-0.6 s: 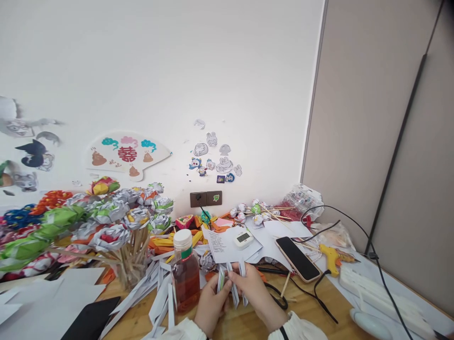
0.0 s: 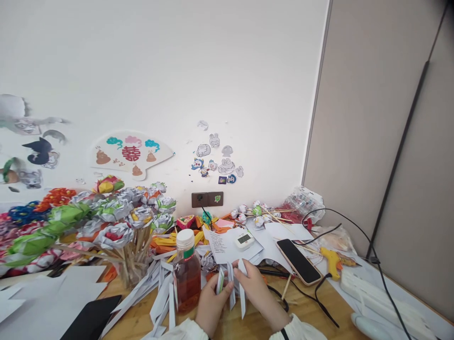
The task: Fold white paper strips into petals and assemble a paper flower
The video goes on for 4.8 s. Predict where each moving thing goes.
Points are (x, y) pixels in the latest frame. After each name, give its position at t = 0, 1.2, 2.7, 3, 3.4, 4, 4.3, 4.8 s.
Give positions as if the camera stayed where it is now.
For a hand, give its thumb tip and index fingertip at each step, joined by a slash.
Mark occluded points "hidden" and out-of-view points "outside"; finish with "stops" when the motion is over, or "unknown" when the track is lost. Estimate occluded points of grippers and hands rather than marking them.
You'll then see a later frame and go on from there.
small bunch of folded white paper petals: (242, 282) (245, 278) (254, 279) (248, 279) (236, 287) (239, 296) hidden hidden
left hand: (235, 281)/(232, 272) (236, 283)/(233, 274) (237, 284)/(238, 280) (236, 280)/(236, 280) (234, 281)/(233, 276) (237, 280)/(235, 279) stops
right hand: (236, 270)/(232, 268) (235, 271)/(238, 276) (240, 259)/(241, 271) (246, 255)/(240, 260) (235, 271)/(233, 269) (230, 271)/(231, 273) (230, 272)/(230, 276) (236, 265)/(239, 274)

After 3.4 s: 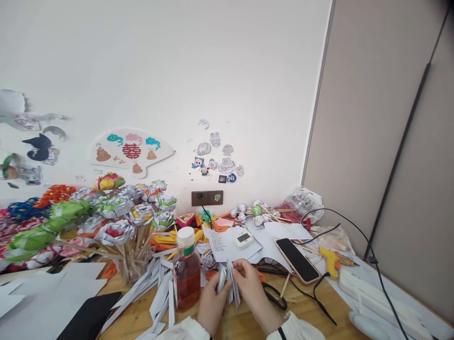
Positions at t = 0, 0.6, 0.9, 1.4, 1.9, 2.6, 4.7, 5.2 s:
stack of white and green folded paper petals: (223, 279) (225, 280) (225, 281) (222, 279) (226, 285) (231, 287) hidden hidden
folded white paper petals: hidden hidden hidden hidden hidden hidden (142, 286) (177, 291)
left hand: (233, 279)/(232, 274) (237, 278)/(234, 277) (238, 281)/(234, 279) (228, 273)/(232, 280) (230, 277)/(236, 287) (235, 279)/(241, 291) unknown
right hand: (234, 269)/(232, 267) (229, 269)/(230, 271) (230, 270)/(230, 274) (235, 263)/(239, 272) (227, 276)/(229, 279) (230, 269)/(232, 277) (135, 303)/(127, 314) (179, 288)/(170, 290)

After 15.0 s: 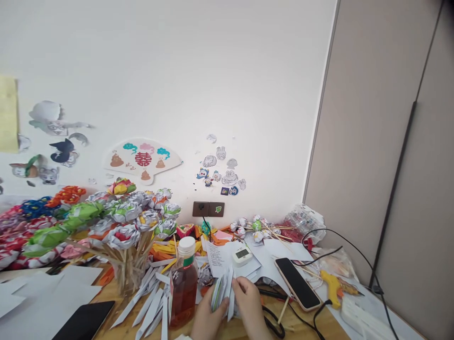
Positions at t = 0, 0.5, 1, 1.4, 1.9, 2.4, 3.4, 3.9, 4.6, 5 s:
left hand: (230, 296)/(226, 282) (229, 301)/(231, 289) (232, 296)/(230, 289) (230, 295)/(228, 286) (231, 296)/(227, 287) (234, 298)/(231, 289) (230, 290)/(226, 295) (232, 297)/(227, 290) (229, 293)/(229, 296) (228, 296)/(229, 299)
right hand: (234, 278)/(237, 295) (232, 280)/(232, 291) (234, 281)/(237, 295) (231, 282)/(234, 298) (230, 283)/(235, 298) (233, 281)/(236, 296) (232, 282)/(234, 298) (230, 284)/(232, 299) (224, 305)/(227, 270) outside/(227, 274)

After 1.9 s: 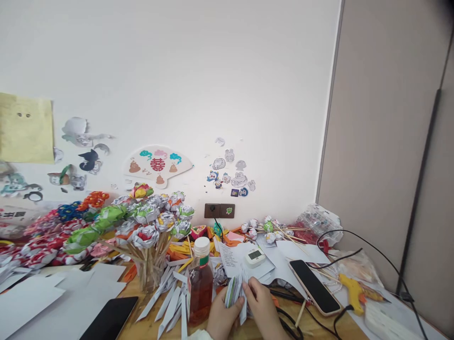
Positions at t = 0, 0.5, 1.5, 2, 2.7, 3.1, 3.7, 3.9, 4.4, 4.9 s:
left hand: (247, 296)/(242, 288) (250, 299)/(246, 290) (245, 291)/(241, 295) (248, 297)/(242, 291) (244, 293)/(244, 297) (244, 296)/(245, 299) (241, 293)/(243, 293) (243, 294)/(245, 295) (243, 294)/(245, 298) (243, 294)/(246, 300)
right hand: (244, 284)/(250, 299) (247, 282)/(251, 297) (246, 283)/(249, 298) (245, 285)/(247, 299) (240, 305)/(241, 270) outside/(242, 275) outside/(240, 277) outside/(240, 277) outside/(242, 276) outside/(243, 273)

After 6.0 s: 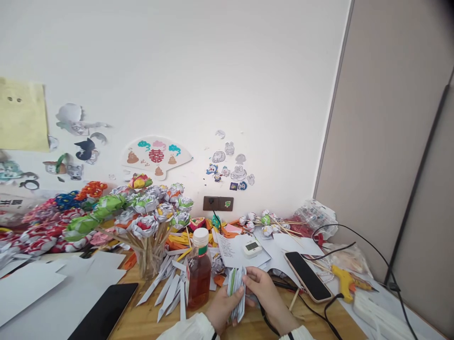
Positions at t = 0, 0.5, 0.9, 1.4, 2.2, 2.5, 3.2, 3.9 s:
stack of white and green folded paper petals: (236, 288) (238, 290) (237, 289) (235, 290) (237, 288) (240, 290) (241, 290) (246, 291)
left hand: (245, 284)/(246, 290) (241, 281)/(249, 291) (236, 276)/(245, 285) (236, 276)/(243, 283) (239, 278)/(246, 280) (239, 278)/(246, 279) (243, 282)/(250, 282) (249, 289)/(250, 297)

